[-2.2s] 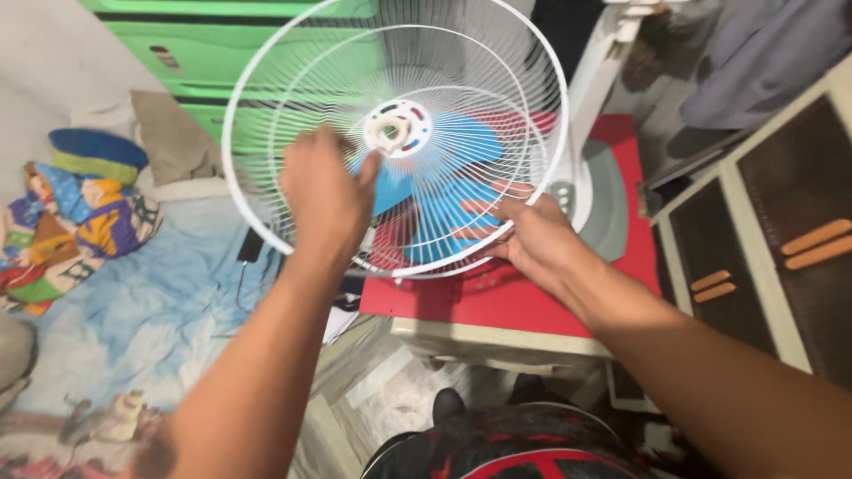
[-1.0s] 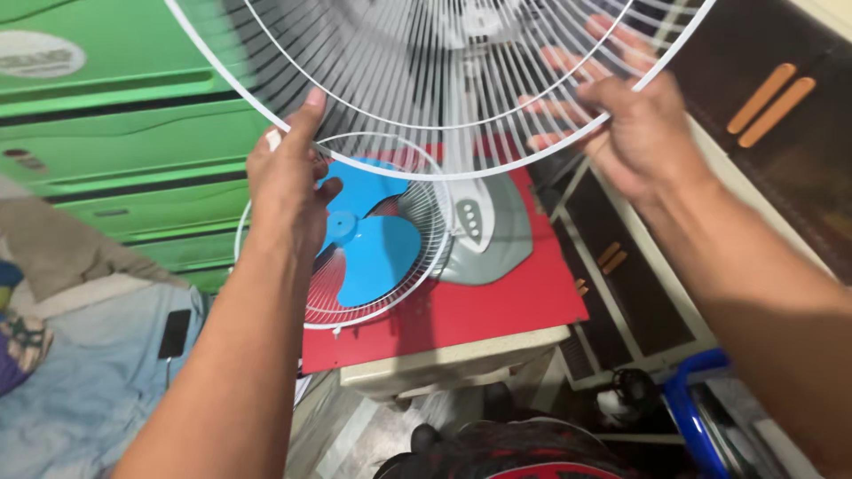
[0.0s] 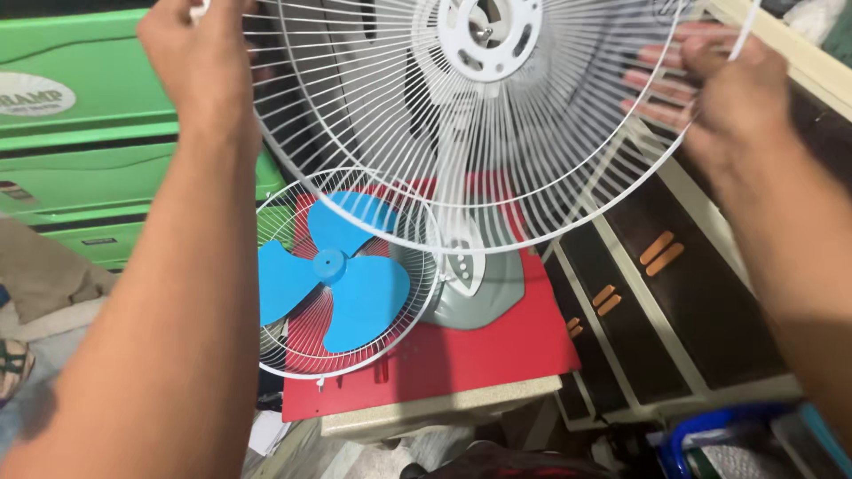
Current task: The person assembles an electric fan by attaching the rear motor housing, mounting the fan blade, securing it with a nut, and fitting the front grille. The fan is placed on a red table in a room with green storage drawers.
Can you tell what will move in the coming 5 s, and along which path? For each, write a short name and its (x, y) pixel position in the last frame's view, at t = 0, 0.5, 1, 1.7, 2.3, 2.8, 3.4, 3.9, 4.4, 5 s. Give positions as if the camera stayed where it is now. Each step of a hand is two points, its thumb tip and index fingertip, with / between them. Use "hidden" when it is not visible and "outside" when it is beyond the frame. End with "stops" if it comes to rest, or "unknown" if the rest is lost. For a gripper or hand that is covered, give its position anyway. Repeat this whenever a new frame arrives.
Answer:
white wire rear fan grille: (489, 27) (480, 37) (471, 48) (469, 46) (467, 45) (468, 39) (478, 26) (480, 25) (477, 21) (476, 19)
white plastic locking nut: (198, 11) (238, 83) (235, 68) (239, 72) (398, 55) (446, 118) (517, 27) (502, 22) (495, 14) (488, 19)
left hand: outside/(237, 11) (266, 42)/(271, 81) (258, 29)/(276, 57) (264, 30)/(270, 60) (426, 69)/(382, 48) (474, 125)/(426, 90) (553, 53)/(481, 4) (531, 43)/outside (519, 27)/outside (516, 32)/(454, 27)
right hand: (692, 34)/(681, 31) (654, 73)/(645, 68) (634, 98)/(622, 92) (624, 96)/(619, 89) (623, 94)/(615, 88) (630, 91)/(622, 85) (647, 77)/(637, 69) stops

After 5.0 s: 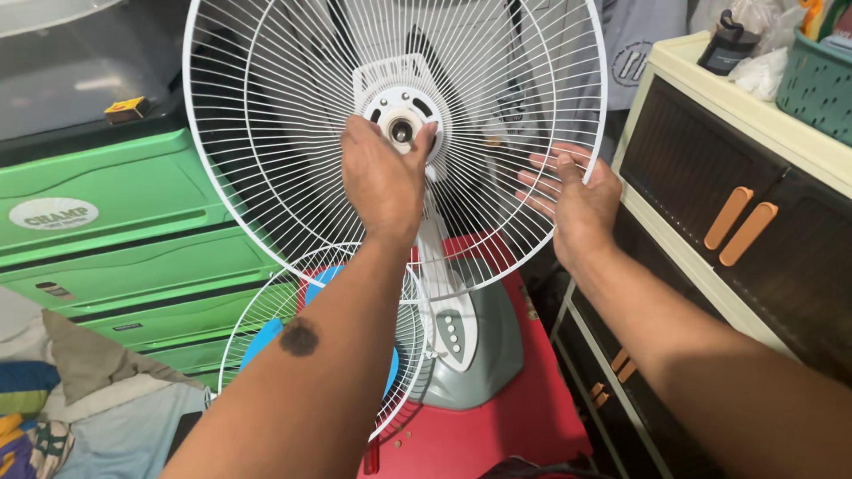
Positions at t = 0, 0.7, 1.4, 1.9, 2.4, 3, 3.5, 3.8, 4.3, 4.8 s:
white wire rear fan grille: (402, 125) (401, 124) (400, 116) (403, 118) (404, 123) (403, 122) (405, 123) (402, 134) (400, 131) (385, 123)
left hand: (431, 136)/(378, 137) (434, 146)/(392, 92) (424, 135)/(389, 103) (436, 123)/(376, 110) (444, 124)/(391, 89) (435, 155)/(440, 131) (432, 116)/(422, 119) (277, 130)/(240, 133) (294, 239)/(303, 240) (286, 239)/(298, 238)
right hand: (562, 156)/(553, 148) (558, 151)/(549, 144) (556, 143)/(549, 137) (558, 142)/(550, 136) (560, 144)/(552, 138) (561, 144)/(554, 138) (562, 144)/(555, 138) (557, 150)/(554, 143) (557, 153)/(564, 143) (404, 169)/(385, 92)

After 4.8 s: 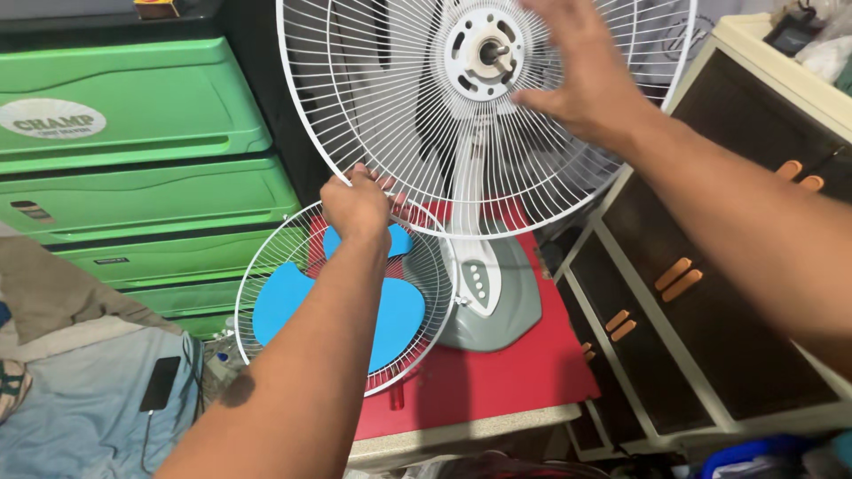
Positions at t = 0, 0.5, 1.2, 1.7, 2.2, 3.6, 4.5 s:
white wire rear fan grille: (486, 51) (493, 58) (494, 54) (492, 56) (492, 55) (491, 59) (495, 71)
white plastic locking nut: (491, 53) (496, 59) (497, 56) (495, 57) (496, 56) (494, 60) (500, 70)
right hand: (516, 98)/(526, 5) (494, 84)/(517, 57) (511, 99)/(507, 69) (506, 109)/(507, 56) (496, 92)/(514, 51) (473, 85)/(513, 33) (494, 41)/(522, 68)

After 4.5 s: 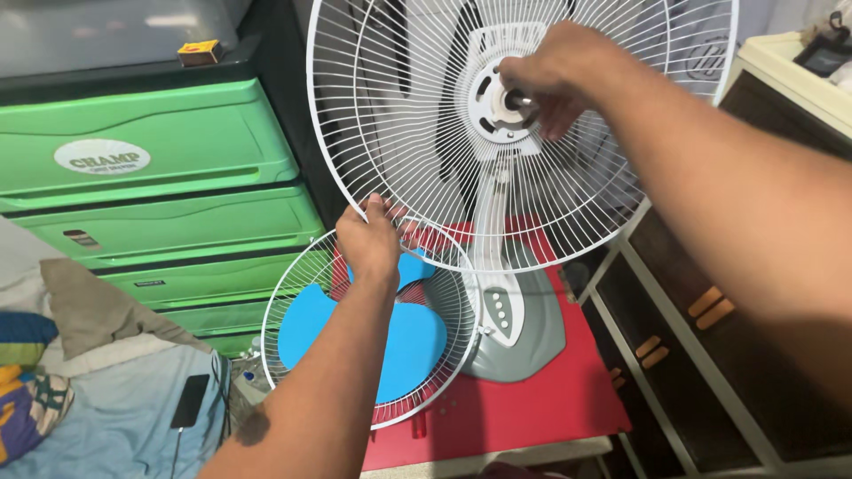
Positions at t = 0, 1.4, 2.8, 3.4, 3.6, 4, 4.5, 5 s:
white plastic locking nut: (513, 101) (509, 99) (537, 96) (514, 96) (510, 107) (506, 100) (507, 108) (515, 110)
left hand: (375, 198)/(384, 202) (353, 186)/(335, 213) (539, 99)/(536, 75) (456, 51)/(451, 43) (361, 37)/(328, 29) (356, 133)/(370, 144) (351, 143)/(377, 159) (353, 142)/(379, 157)
right hand: (506, 76)/(534, 100) (519, 117)/(524, 55) (533, 113)/(544, 118) (501, 140)/(546, 90) (495, 134)/(541, 100) (487, 131)/(539, 118) (496, 81)/(510, 124) (529, 78)/(491, 126)

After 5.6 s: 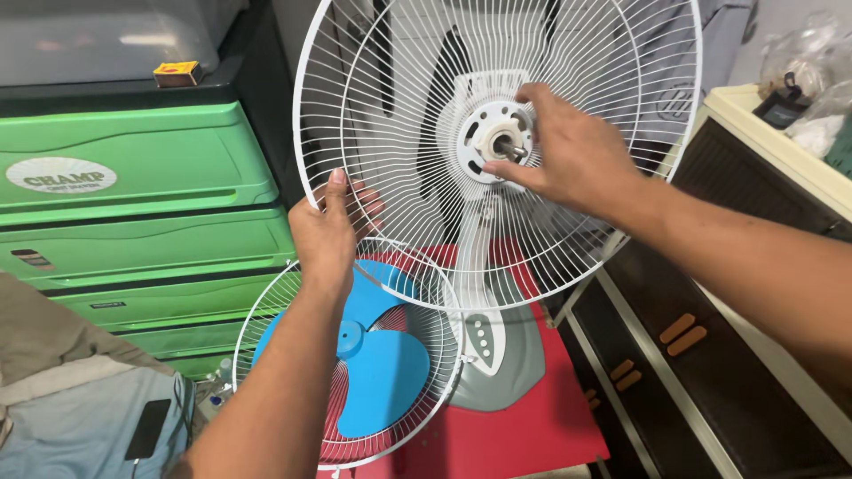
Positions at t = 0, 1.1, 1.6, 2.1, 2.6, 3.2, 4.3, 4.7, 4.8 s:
left hand: (337, 170)/(362, 187) (340, 173)/(367, 191) (336, 172)/(362, 188) (335, 170)/(359, 184) (336, 172)/(362, 185) (332, 171)/(355, 189) (348, 188)/(357, 191) (340, 188)/(353, 192) (340, 189)/(352, 191)
right hand: (491, 174)/(531, 107) (510, 106)/(506, 141) (487, 177)/(534, 117) (476, 151)/(508, 119) (482, 117)/(518, 128) (478, 148)/(520, 138) (487, 171)/(535, 135) (484, 137)/(532, 135) (488, 125)/(530, 136)

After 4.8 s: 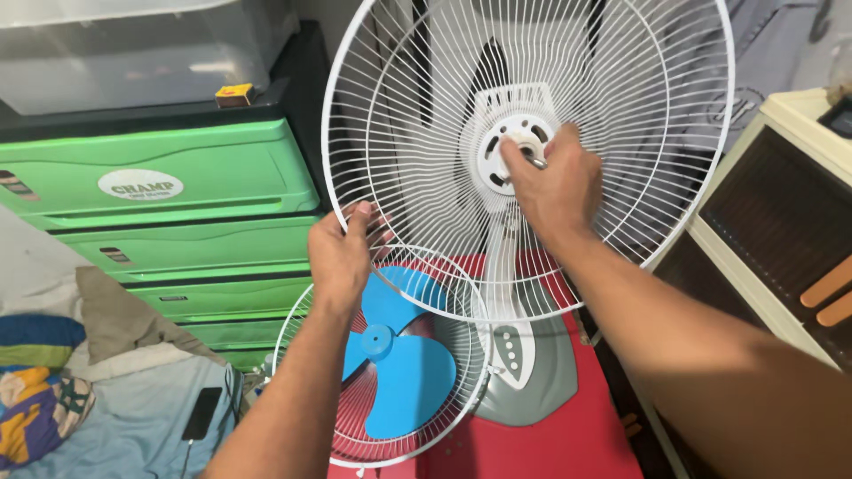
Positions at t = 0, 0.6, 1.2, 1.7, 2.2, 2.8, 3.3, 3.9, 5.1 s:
white wire rear fan grille: (520, 153) (529, 150) (523, 144) (523, 134) (508, 120) (501, 128) (503, 130) (499, 130) (500, 124)
white plastic locking nut: (526, 156) (526, 152) (523, 150) (525, 138) (511, 124) (504, 130) (510, 133) (503, 132) (506, 126)
left hand: (367, 204)/(379, 207) (372, 206)/(383, 205) (371, 192)/(380, 173) (371, 174)/(384, 154) (368, 167)/(380, 146) (365, 169)/(376, 152) (361, 135)/(383, 148) (356, 143)/(379, 156) (307, 226)/(333, 241)
right hand: (508, 146)/(551, 156) (526, 122)/(546, 155) (532, 136)/(545, 148) (532, 125)/(523, 140) (519, 116)/(511, 130) (500, 108)/(511, 137) (515, 104)/(518, 126) (516, 102)/(514, 123) (561, 173)/(559, 190)

